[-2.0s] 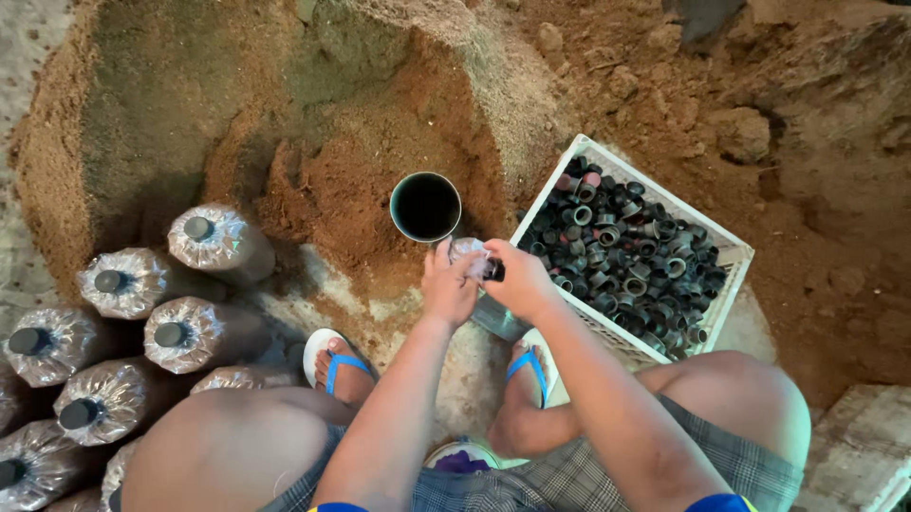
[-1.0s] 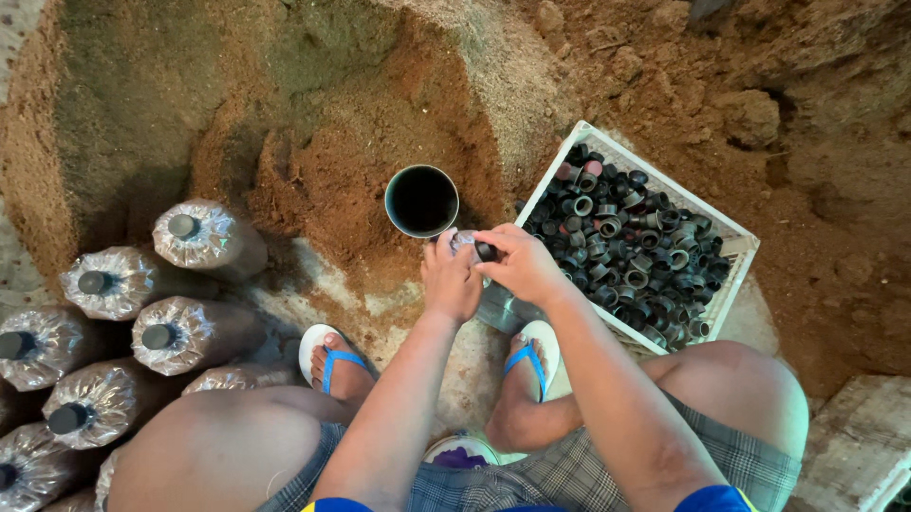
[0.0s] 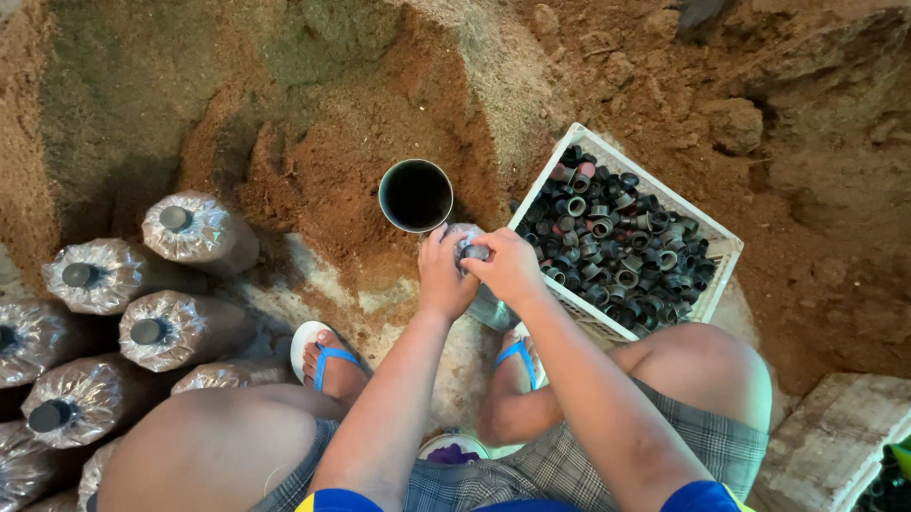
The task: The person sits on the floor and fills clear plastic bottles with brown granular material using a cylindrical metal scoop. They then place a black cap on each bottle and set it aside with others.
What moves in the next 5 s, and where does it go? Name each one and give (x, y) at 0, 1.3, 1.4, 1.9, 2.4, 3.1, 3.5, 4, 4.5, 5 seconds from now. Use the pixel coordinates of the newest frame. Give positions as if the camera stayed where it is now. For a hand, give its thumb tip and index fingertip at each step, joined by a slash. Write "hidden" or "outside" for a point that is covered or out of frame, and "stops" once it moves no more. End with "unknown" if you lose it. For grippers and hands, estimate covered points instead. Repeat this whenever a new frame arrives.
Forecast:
left hand: (471, 268)/(466, 239) (472, 265)/(463, 247) (475, 264)/(464, 245) (472, 264)/(468, 243) (467, 260)/(465, 239) (469, 257)/(462, 234) (470, 258)/(461, 232) (467, 257)/(460, 232) (469, 262)/(461, 234) (490, 250)/(472, 228)
right hand: (468, 263)/(473, 242) (469, 254)/(480, 255) (470, 252)/(478, 253) (461, 251)/(479, 254) (453, 249)/(464, 252) (480, 240)/(476, 242) (484, 241)/(492, 234) (465, 267)/(470, 244) (482, 260)/(490, 258) (483, 263)/(488, 261)

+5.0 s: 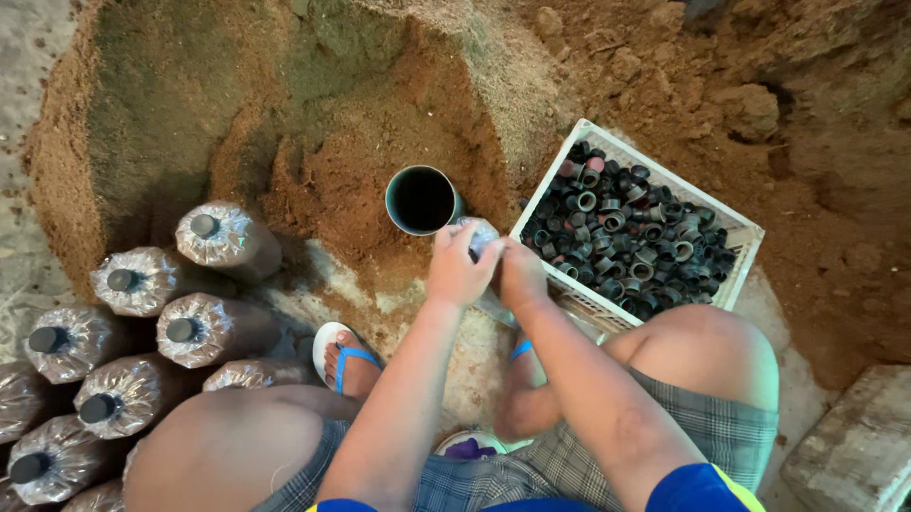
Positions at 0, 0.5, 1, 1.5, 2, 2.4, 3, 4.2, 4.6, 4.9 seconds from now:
black plastic neck ring: hidden hidden hidden hidden hidden hidden hidden (472, 251) (490, 246) (487, 243)
left hand: (498, 245)/(480, 225) (455, 246)/(455, 237) (467, 256)/(466, 233) (464, 263)/(463, 228) (466, 231)/(463, 241) (470, 227)/(463, 240) (454, 226)/(457, 227) (491, 250)/(478, 236) (509, 251)/(500, 235) (508, 250)/(498, 231)
right hand: (494, 260)/(499, 258) (479, 258)/(483, 260) (484, 260)/(487, 259) (469, 250)/(483, 248) (476, 259)/(488, 262) (472, 255)/(490, 261) (476, 261)/(468, 238) (484, 264)/(484, 237) (548, 227)/(551, 224) (548, 217)/(550, 217)

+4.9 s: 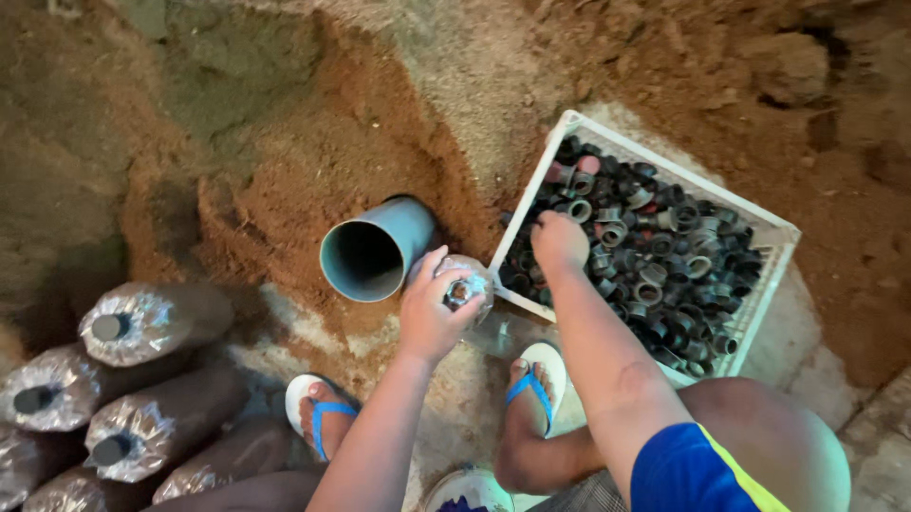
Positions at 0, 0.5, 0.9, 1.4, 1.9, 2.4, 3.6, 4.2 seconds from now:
clear plastic bag filled with brown material: (460, 289) (466, 293) (473, 298) (468, 297) (459, 296) (457, 303) (434, 311) (408, 348)
black plastic neck ring: (457, 293) (465, 295) (475, 305) hidden hidden hidden hidden hidden
black plastic cap: hidden (527, 252) (481, 306) (458, 326) (453, 317) (452, 316) (430, 324) (396, 361)
left hand: (482, 300)/(470, 275) (488, 306)/(476, 278) (491, 318)/(481, 287) (484, 312)/(478, 281) (468, 311)/(467, 279) (454, 301)/(455, 283) (437, 298)/(407, 280) (406, 323)/(388, 321)
right hand: (535, 226)/(538, 223) (528, 254)/(534, 240) (493, 303)/(496, 287) (476, 324)/(470, 301) (455, 309)/(453, 298) (465, 290)/(478, 263) (430, 298)/(449, 269) (397, 331)/(411, 313)

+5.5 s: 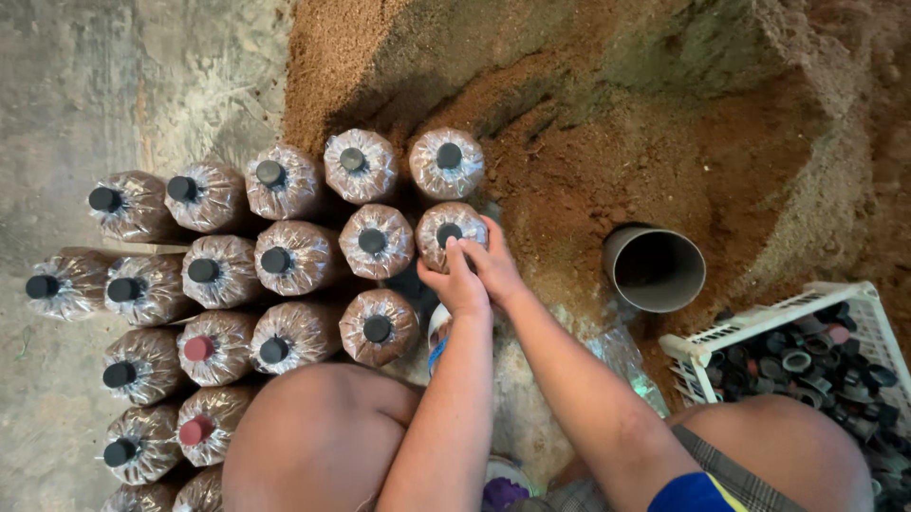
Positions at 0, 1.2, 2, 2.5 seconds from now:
empty clear plastic bag: (621, 363) (644, 363) (625, 339) (621, 315)
left hand: (454, 234)/(426, 254) (597, 363)/(582, 358) (576, 344)/(560, 329) (601, 308)/(569, 260)
right hand: (454, 239)/(474, 218) (621, 389)/(649, 366) (621, 352)/(619, 353) (605, 300)/(606, 296)

